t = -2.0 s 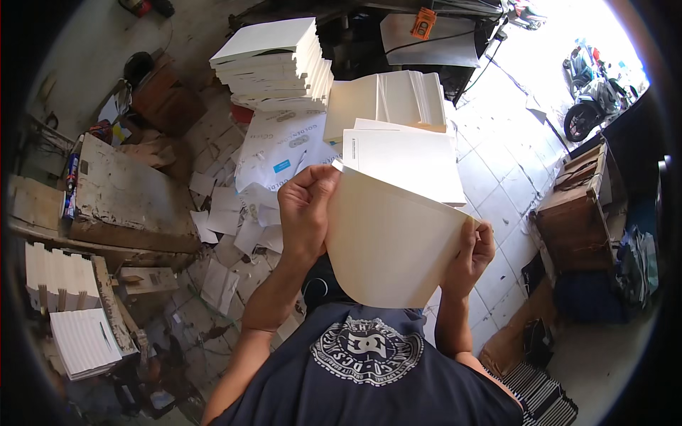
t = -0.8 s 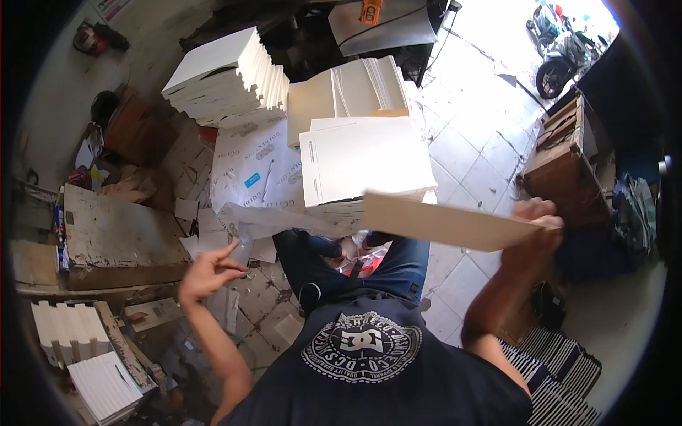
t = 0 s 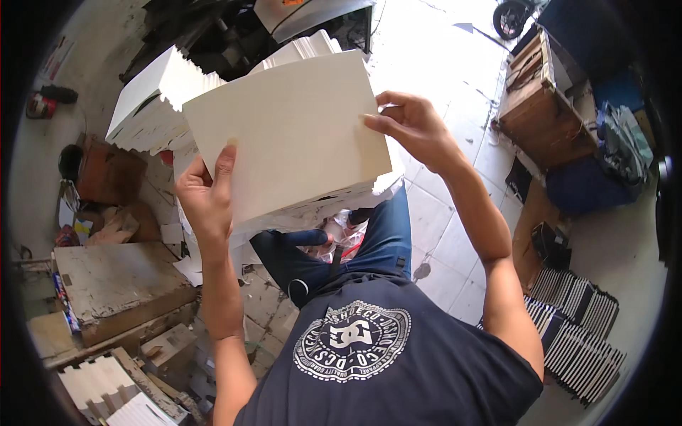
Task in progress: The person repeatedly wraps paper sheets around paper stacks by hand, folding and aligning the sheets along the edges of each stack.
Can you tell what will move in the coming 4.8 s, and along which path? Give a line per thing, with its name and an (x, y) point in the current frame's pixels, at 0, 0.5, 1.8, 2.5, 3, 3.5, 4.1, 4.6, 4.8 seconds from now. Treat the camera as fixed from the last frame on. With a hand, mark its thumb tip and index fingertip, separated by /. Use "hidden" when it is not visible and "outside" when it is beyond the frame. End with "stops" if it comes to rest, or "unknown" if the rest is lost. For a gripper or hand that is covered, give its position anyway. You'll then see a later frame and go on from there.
cream paper sheet: (288, 136) (299, 148) (304, 152) (305, 154) (298, 149) (266, 150) hidden hidden hidden
white paper block: (290, 154) (290, 154) (290, 154) (290, 154) (287, 155) (264, 155) (155, 173) (217, 182) (213, 184)
white pen: (222, 190) (222, 190) (222, 190) (222, 190) (222, 190) (214, 216) (208, 237) (184, 233) (192, 216)
left hand: (227, 144)/(234, 152) (229, 155)/(225, 187) (240, 159)/(235, 187) (243, 199)/(242, 196) (273, 216)/(265, 203) (217, 176)/(211, 175) (207, 235)/(216, 232) (170, 233)/(178, 225) (179, 209)/(189, 207)
right hand: (368, 115)/(368, 100) (345, 120)/(350, 125) (356, 132)/(360, 120) (372, 170)/(366, 150) (377, 168)/(372, 143) (315, 156)/(281, 139) (158, 186)/(147, 174) (216, 222)/(206, 199) (219, 235)/(212, 206)

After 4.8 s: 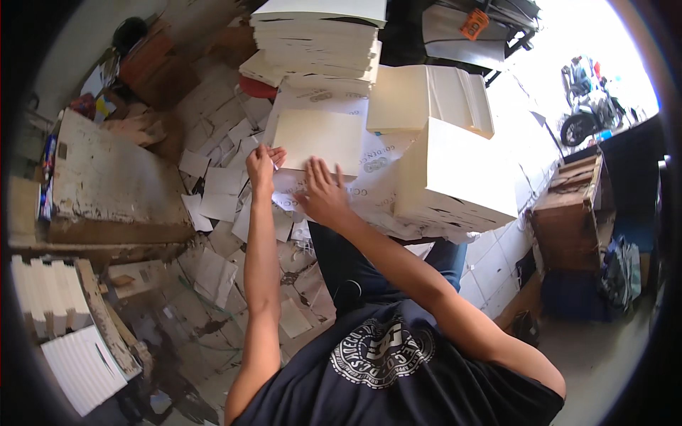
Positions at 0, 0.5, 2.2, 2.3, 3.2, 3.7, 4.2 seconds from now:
white pen: (271, 158) (374, 159) hidden hidden hidden hidden hidden
cream paper sheet: hidden hidden (462, 284) (463, 282) (616, 244) (540, 172) (515, 167)
left hand: (261, 143)/(271, 147) (377, 151)/(367, 154) (461, 255)/(469, 246) (461, 255)/(468, 247) (359, 217)/(361, 209) (384, 154)/(400, 156) (378, 169)/(385, 167)
right hand: (298, 195)/(309, 162) (389, 286)/(390, 258) (468, 262)/(467, 251) (469, 262)/(468, 251) (604, 282)/(606, 271) (499, 171)/(504, 168) (494, 164)/(503, 160)

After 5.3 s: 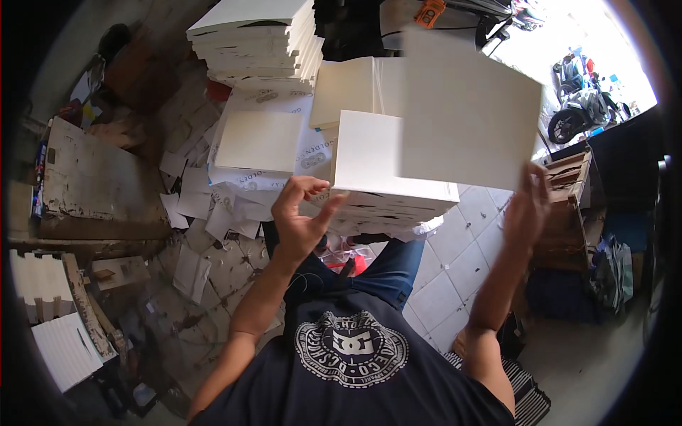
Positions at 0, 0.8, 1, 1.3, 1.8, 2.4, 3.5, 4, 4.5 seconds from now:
cream paper sheet: (467, 115) (398, 155) (399, 153) (402, 150) (401, 150) (396, 156) stops
white paper block: (375, 152) (397, 160) (397, 160) (398, 157) (397, 155) (397, 162) stops
left hand: (332, 192)/(324, 182) (341, 199)/(336, 191) (341, 200)/(337, 192) (342, 202)/(335, 194) (342, 200)/(338, 191) (339, 199)/(335, 192) (327, 198)/(323, 192) (323, 198)/(320, 195) (322, 198)/(317, 193)
right hand: (530, 175)/(529, 171) (466, 182)/(464, 185) (465, 185)/(464, 186) (464, 183)/(463, 187) (464, 183)/(464, 186) (460, 185)/(458, 189) (452, 180)/(448, 187) (451, 179)/(448, 187) (446, 184)/(451, 182)

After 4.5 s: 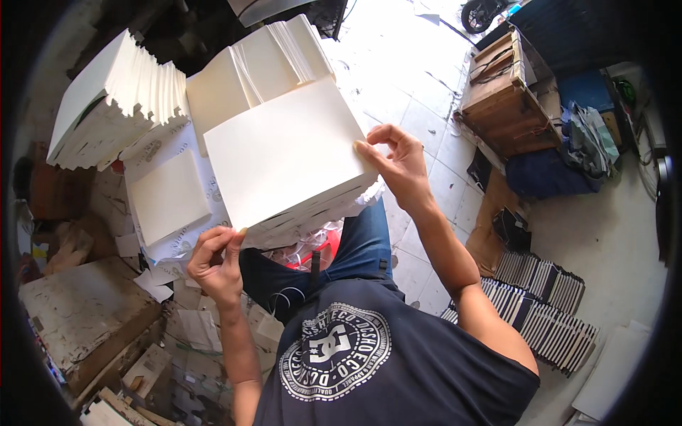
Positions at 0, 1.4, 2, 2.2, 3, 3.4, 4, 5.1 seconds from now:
cream paper sheet: hidden hidden (221, 96) (204, 84) (265, 280) hidden hidden (420, 95)
left hand: (240, 234)/(232, 233) (230, 205)/(169, 178) (237, 134)/(222, 110) (199, 118)/(197, 109) (221, 285)/(194, 291) (252, 263)/(225, 271) (246, 327)/(238, 323) (137, 328)/(129, 319)
right hand: (361, 147)/(367, 141) (384, 135)/(395, 130) (405, 158)/(431, 135) (426, 156)/(450, 122) (328, 281)/(319, 273) (292, 281)/(295, 267) (391, 155)/(395, 154) (423, 130)/(429, 121)

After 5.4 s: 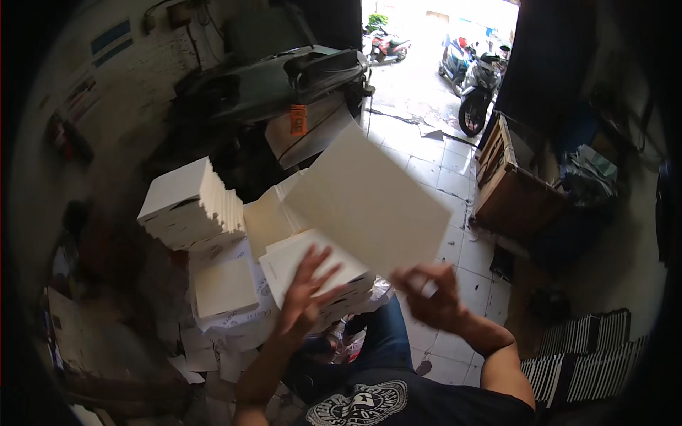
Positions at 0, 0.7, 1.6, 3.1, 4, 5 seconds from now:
cream paper sheet: (368, 202) (324, 360) (426, 242) (319, 261) (320, 263) (314, 266)
left hand: (309, 313)/(304, 261) (311, 327)/(308, 315) (278, 356)/(289, 333) (254, 290)/(258, 296) (262, 291)/(263, 297) (292, 321)/(286, 304)
right hand: (406, 292)/(395, 276) (325, 324)/(324, 319) (506, 244)/(496, 217) (353, 258)/(362, 264) (366, 283)/(360, 264) (372, 279)/(365, 261)

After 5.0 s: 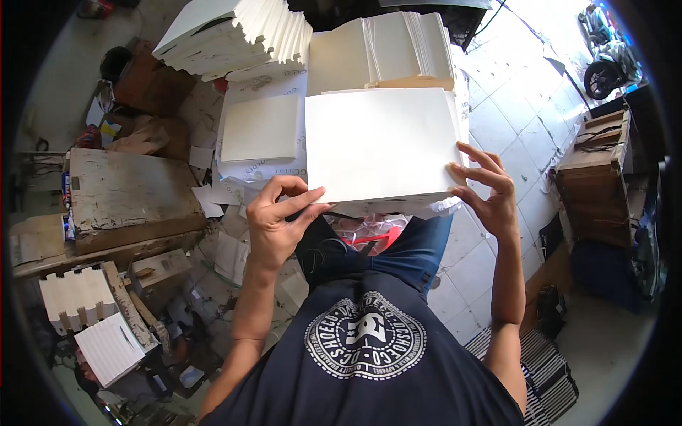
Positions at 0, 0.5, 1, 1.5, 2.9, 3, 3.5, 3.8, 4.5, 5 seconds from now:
white paper block: (380, 148) (383, 150) (384, 146) (366, 149) (242, 135) stops
cream paper sheet: (380, 145) (381, 147) (382, 144) (362, 153) hidden hidden hidden hidden hidden hidden
cream paper sheet: hidden hidden hidden hidden (320, 61) (335, 54) outside (321, 209) (387, 284) (586, 165)
left hand: (322, 208)/(321, 187) (326, 210)/(326, 190) (321, 207)/(322, 201) (295, 210)/(292, 204) (338, 83)/(332, 70) (345, 79)/(343, 67) (364, 99)/(379, 67) (398, 197)/(436, 171) (387, 261)/(386, 257) (327, 230)/(315, 219)
right hand: (447, 194)/(451, 166) (448, 195)/(453, 166) (450, 190)/(454, 165) (390, 199)/(372, 176) (408, 73)/(405, 51) (467, 99)/(465, 80) (361, 61)/outside (441, 188)/(468, 149) (407, 249)/(409, 249) (623, 289)/(633, 251)

